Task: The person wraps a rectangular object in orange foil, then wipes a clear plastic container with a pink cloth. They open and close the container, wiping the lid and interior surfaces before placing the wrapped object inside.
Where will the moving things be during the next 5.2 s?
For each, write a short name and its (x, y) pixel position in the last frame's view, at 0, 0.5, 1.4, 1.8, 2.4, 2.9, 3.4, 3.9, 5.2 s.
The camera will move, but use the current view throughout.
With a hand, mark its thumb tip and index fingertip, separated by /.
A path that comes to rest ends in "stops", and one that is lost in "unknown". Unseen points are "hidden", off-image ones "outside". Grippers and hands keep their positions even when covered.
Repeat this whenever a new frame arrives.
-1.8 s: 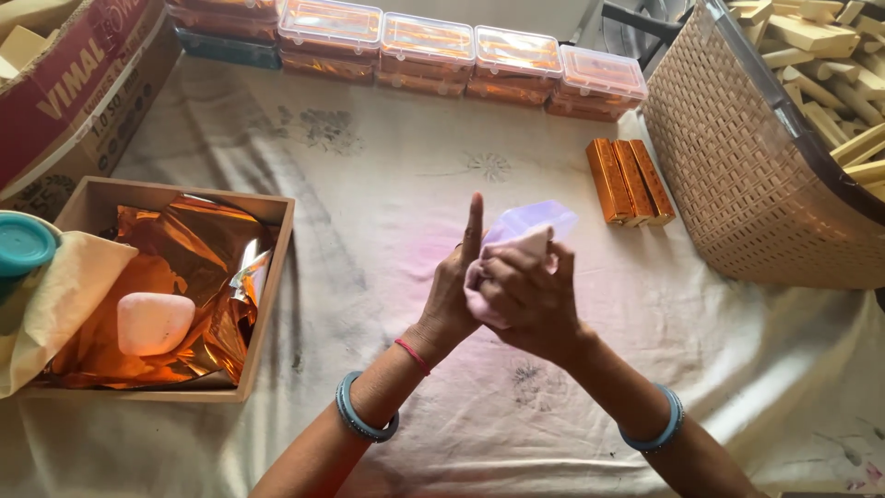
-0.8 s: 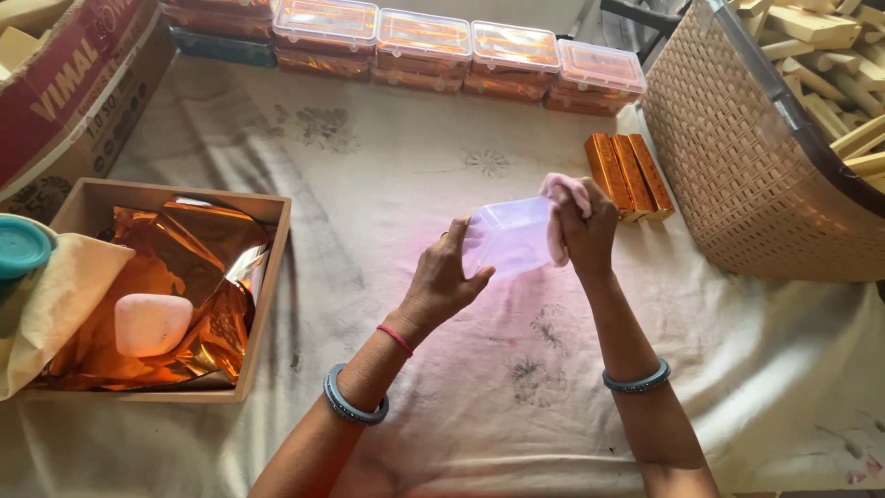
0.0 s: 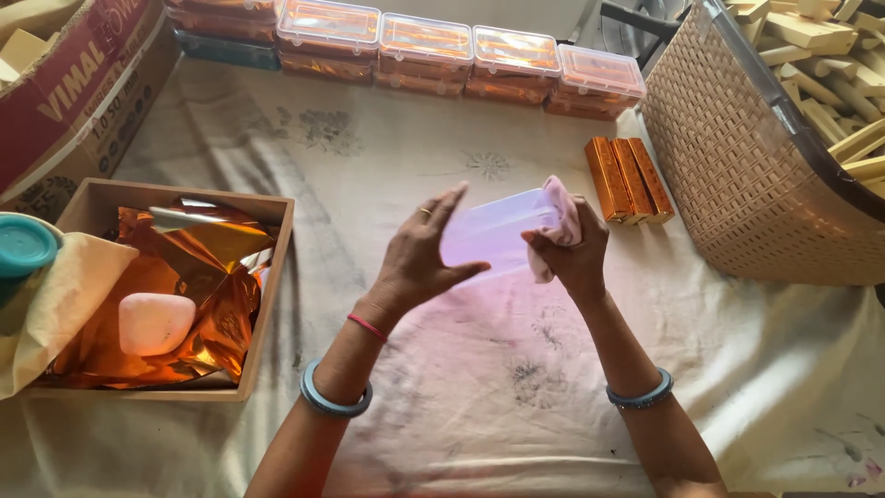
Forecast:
clear plastic container with hinged lid: (498, 235) (476, 229) (446, 219) (442, 219) (422, 206) (449, 219) (475, 256) (470, 250) (480, 232)
pink cloth: (556, 221) (530, 229) (523, 241) (502, 239) (437, 294) (528, 243) (544, 231) (531, 247) (551, 239)
left hand: (489, 268)/(460, 180) (479, 245)/(441, 217) (414, 205)/(423, 223) (404, 216)/(417, 215) (380, 219)/(405, 221) (410, 211)/(423, 205) (450, 229)/(461, 230) (444, 227)/(453, 214) (438, 224)/(414, 192)
right hand: (525, 231)/(552, 208) (497, 239)/(522, 200) (518, 234)/(515, 226) (501, 235)/(509, 212) (446, 309)/(425, 276) (518, 248)/(530, 223) (533, 232)/(535, 218) (517, 242)/(519, 229) (539, 233)/(534, 213)

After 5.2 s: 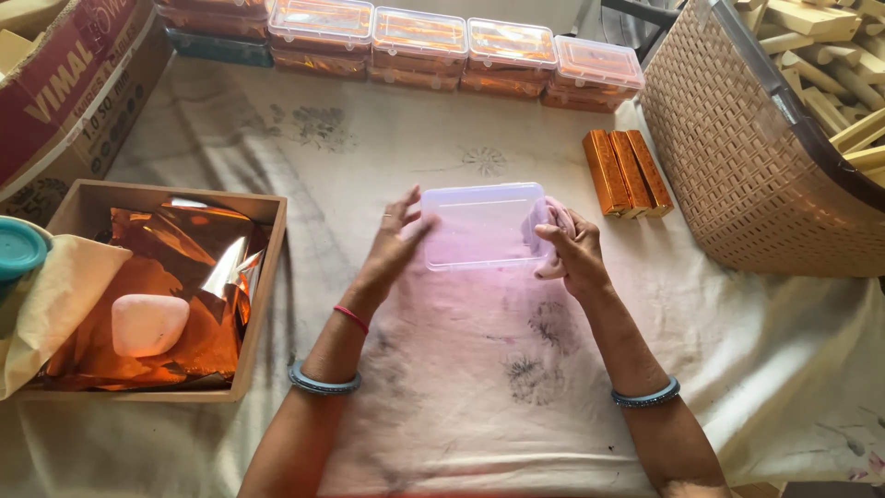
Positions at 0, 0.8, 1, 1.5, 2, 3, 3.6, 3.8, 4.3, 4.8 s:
clear plastic container with hinged lid: (483, 227) (476, 231) (467, 234) (484, 219) (469, 235) (469, 230) (490, 225) (488, 212) (512, 223) (488, 225)
pink cloth: (555, 232) (513, 189) (478, 183) (478, 232) (465, 190) (471, 189) (516, 241) (465, 248) (441, 199) (543, 201)
left hand: (439, 219)/(416, 187) (471, 270)/(433, 197) (470, 269)/(431, 195) (471, 267)/(434, 199) (469, 263)/(428, 196) (464, 258)/(442, 200) (466, 259)/(430, 198) (468, 259)/(429, 199) (466, 257)/(429, 204) (463, 254)/(445, 202)
right hand: (542, 227)/(537, 207) (499, 216)/(513, 181) (470, 208)/(479, 173) (480, 253)/(467, 233) (460, 204)/(458, 179) (474, 202)/(463, 190) (519, 250)/(514, 229) (466, 253)/(456, 235) (441, 215)/(442, 188) (534, 213)/(538, 198)

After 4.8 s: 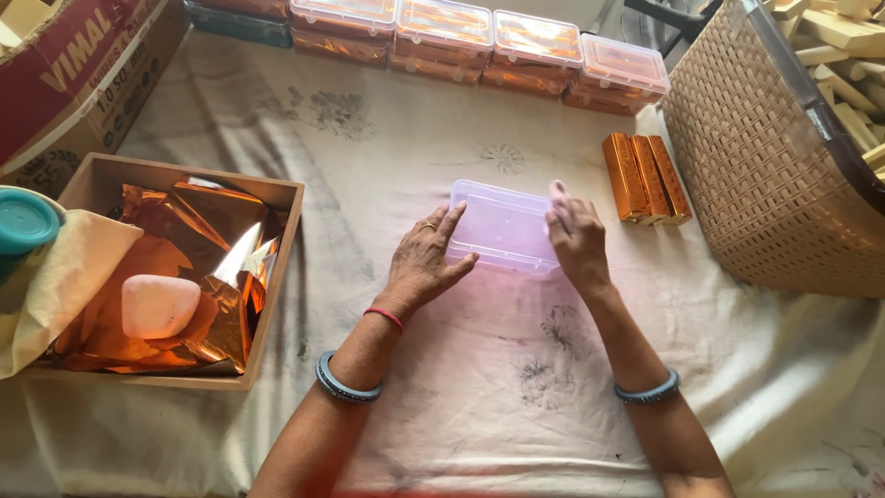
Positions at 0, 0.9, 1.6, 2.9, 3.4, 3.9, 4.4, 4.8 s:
clear plastic container with hinged lid: (502, 227) (483, 216) (491, 272) (508, 226) (493, 215) (466, 192) (460, 178) (481, 180)
pink cloth: (559, 205) (560, 221) (526, 215) (571, 212) (537, 223) (513, 246) (481, 241) (465, 270)
left hand: (476, 256)/(460, 201) (427, 211)/(423, 197) (455, 217)/(453, 201) (466, 228)/(470, 225) (453, 215)/(458, 216) (434, 216)/(438, 202) (451, 219)/(448, 204) (451, 218)/(462, 204)
right hand: (548, 216)/(553, 202) (549, 226)/(556, 205) (530, 231)/(519, 217) (558, 220)/(582, 186) (529, 232)/(550, 193) (511, 249)/(526, 206) (478, 272)/(473, 230) (471, 279)/(457, 265)

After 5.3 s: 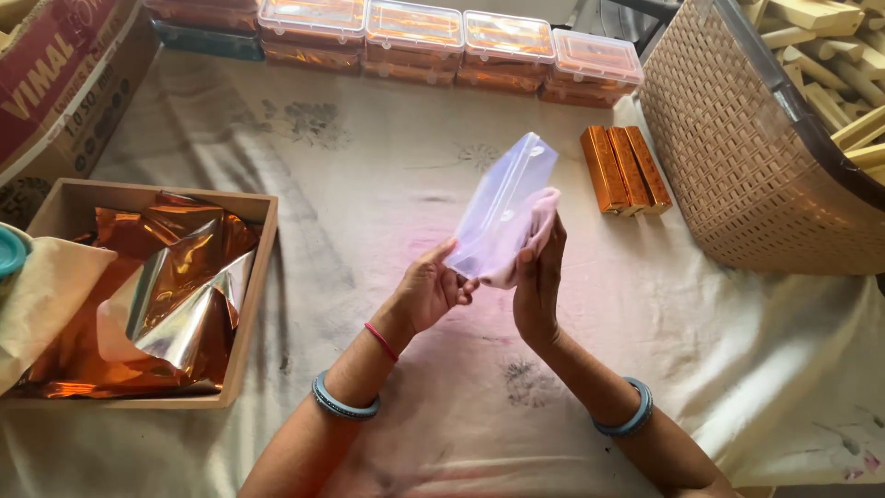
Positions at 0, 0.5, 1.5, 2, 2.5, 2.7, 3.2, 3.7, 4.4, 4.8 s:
clear plastic container with hinged lid: (501, 208) (503, 215) (453, 250) (454, 251) (455, 255) (450, 257) (428, 223) (470, 220) (493, 235) (488, 230)
pink cloth: (535, 232) (490, 296) (515, 238) (515, 246) (527, 237) (522, 240) (533, 233) (463, 270) (494, 273) (493, 282)
left hand: (451, 237)/(478, 250) (439, 228)/(463, 228) (423, 314)/(428, 215) (432, 306)/(426, 224) (442, 263)/(417, 223) (432, 238)/(410, 220) (357, 193)/(393, 200) (437, 227)/(451, 235) (480, 251)/(481, 254) (467, 244)/(474, 249)
right hand: (527, 247)/(544, 208) (499, 259)/(487, 258) (502, 245)/(508, 221) (497, 299)/(498, 222) (503, 267)/(509, 221) (497, 283)/(505, 223) (520, 256)/(526, 221) (459, 282)/(446, 251) (491, 249)/(508, 228) (500, 252)/(504, 253)

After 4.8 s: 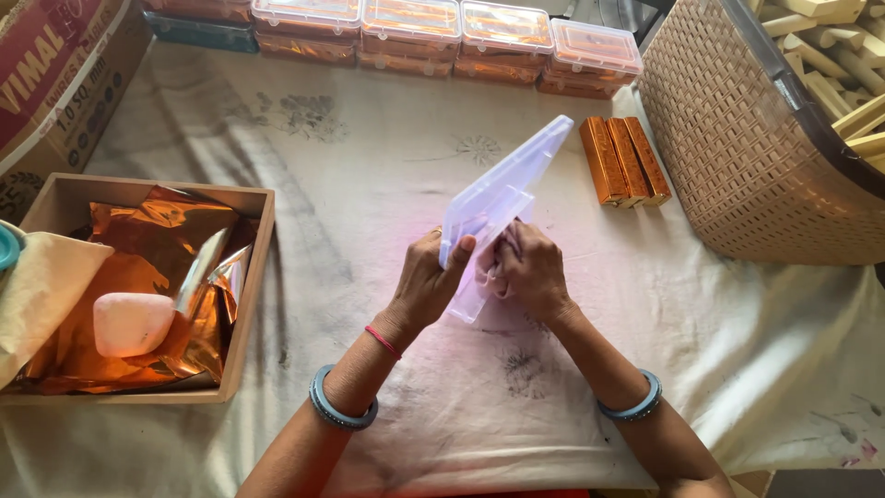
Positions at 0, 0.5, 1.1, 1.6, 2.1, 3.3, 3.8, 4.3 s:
clear plastic container with hinged lid: (491, 221) (494, 216) (494, 221) (507, 216) (458, 208) (483, 221) (486, 206) (484, 218)
pink cloth: (495, 274) (463, 308) (491, 268) (482, 313) (497, 254) (502, 235) (476, 267) (474, 269)
left hand: (470, 236)/(476, 241) (468, 233)/(472, 216) (472, 243)/(475, 208) (485, 246)/(484, 211) (427, 214)/(451, 213) (465, 233)/(480, 222) (452, 230)/(470, 209) (456, 233)/(473, 217)
right hand: (502, 243)/(506, 245) (460, 308)/(440, 269) (490, 252)/(504, 234) (482, 290)/(480, 284) (517, 244)/(505, 235) (485, 251)/(520, 198) (462, 290)/(484, 242) (457, 283)/(468, 273)

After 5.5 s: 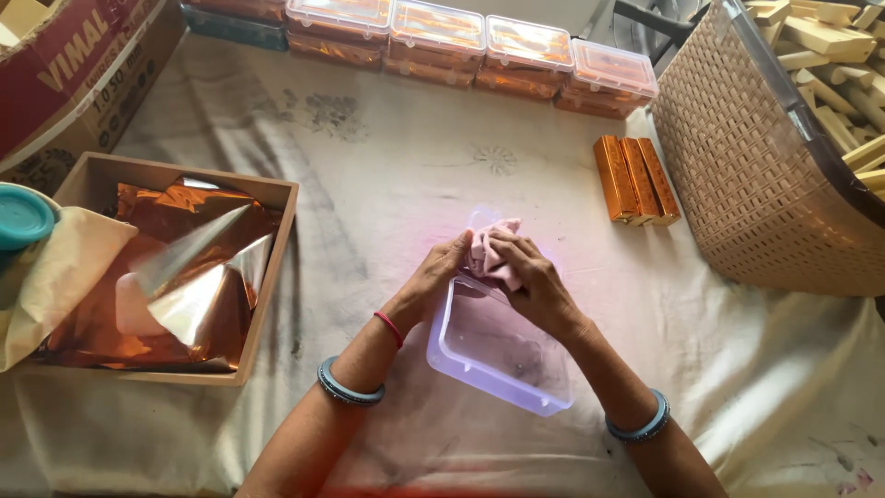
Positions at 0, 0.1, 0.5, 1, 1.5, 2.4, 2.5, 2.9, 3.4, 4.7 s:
clear plastic container with hinged lid: (498, 325) (511, 322) (513, 321) (502, 337) (502, 312) (491, 267) (480, 276) (490, 240) (499, 219) (502, 205)
pink cloth: (495, 252) (502, 239) (500, 237) (478, 275) (525, 243) (479, 299) (538, 262) (642, 276) (662, 290) (662, 290)
left hand: (465, 232)/(491, 251) (468, 234)/(491, 250) (477, 240)/(499, 257) (457, 224)/(486, 224) (451, 216)/(472, 233) (425, 205)/(448, 213) (407, 195)/(436, 203) (436, 148)/(453, 162) (484, 211)/(462, 184) (477, 232)/(468, 197)
right hand: (491, 277)/(488, 239) (503, 271)/(497, 233) (510, 254)/(509, 217) (476, 304)/(464, 268) (535, 258)/(522, 236) (480, 322)/(475, 287) (547, 273)/(548, 261) (645, 299)/(668, 262) (544, 286)/(549, 274) (623, 196)/(642, 187)

